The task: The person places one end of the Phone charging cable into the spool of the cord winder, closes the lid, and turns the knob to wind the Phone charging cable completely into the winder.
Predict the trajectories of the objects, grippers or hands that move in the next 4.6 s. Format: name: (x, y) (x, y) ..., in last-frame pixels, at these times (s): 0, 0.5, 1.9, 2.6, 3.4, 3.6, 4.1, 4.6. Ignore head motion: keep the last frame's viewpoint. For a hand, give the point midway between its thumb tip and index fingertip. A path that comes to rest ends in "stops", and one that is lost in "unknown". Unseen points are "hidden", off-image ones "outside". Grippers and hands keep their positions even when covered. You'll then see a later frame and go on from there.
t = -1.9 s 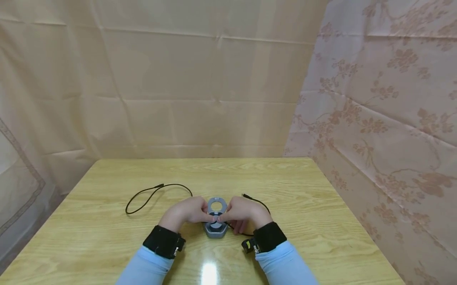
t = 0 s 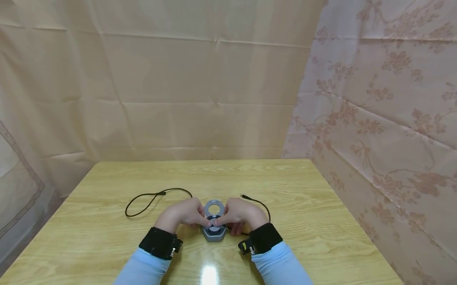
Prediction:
right hand: (220, 225) (220, 225) (231, 230) (232, 228) (231, 224) stops

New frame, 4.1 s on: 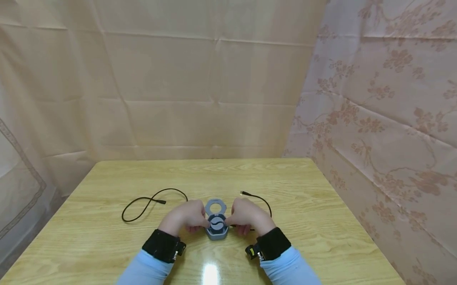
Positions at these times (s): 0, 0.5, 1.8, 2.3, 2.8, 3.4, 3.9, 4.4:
black phone charging cable: (184, 195) (184, 194) (191, 217) stops
left hand: (206, 226) (206, 225) (213, 189) (212, 197) (215, 199) (215, 194) (217, 194) (217, 205)

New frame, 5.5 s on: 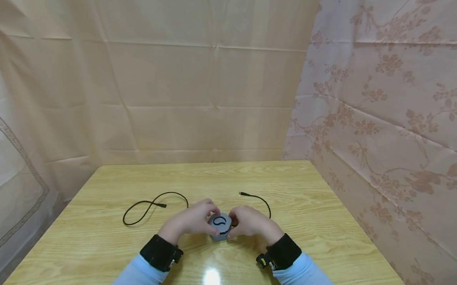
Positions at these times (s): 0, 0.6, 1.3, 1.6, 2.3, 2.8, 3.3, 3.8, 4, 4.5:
left hand: (221, 225) (220, 222) (220, 222) (220, 226) (220, 227) (220, 223) (225, 217) (225, 228) (223, 229) (219, 228)
right hand: (228, 230) (229, 227) (227, 222) (226, 227) (226, 227) (228, 223) (232, 216) (231, 223) stops

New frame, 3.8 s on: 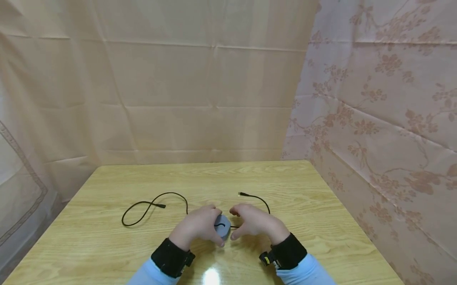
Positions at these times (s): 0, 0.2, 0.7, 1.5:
gray hexagonal cord winder: (222, 227) (222, 227) (221, 227) (212, 198)
black phone charging cable: (186, 202) (186, 202) (186, 202) (229, 196)
left hand: (224, 229) (222, 231) (219, 229) (216, 199)
right hand: (231, 224) (229, 227) (230, 227) (235, 193)

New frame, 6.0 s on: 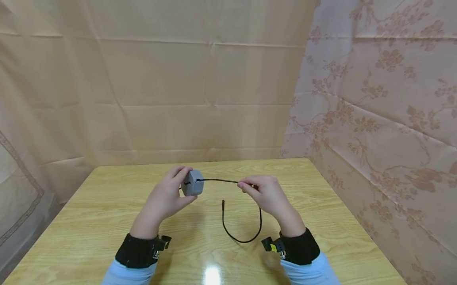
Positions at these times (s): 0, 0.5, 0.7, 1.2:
gray hexagonal cord winder: (193, 183) (198, 185) (198, 185) (187, 175)
black phone charging cable: (217, 180) (220, 181) (220, 180) (208, 158)
left hand: (196, 183) (199, 185) (199, 184) (189, 175)

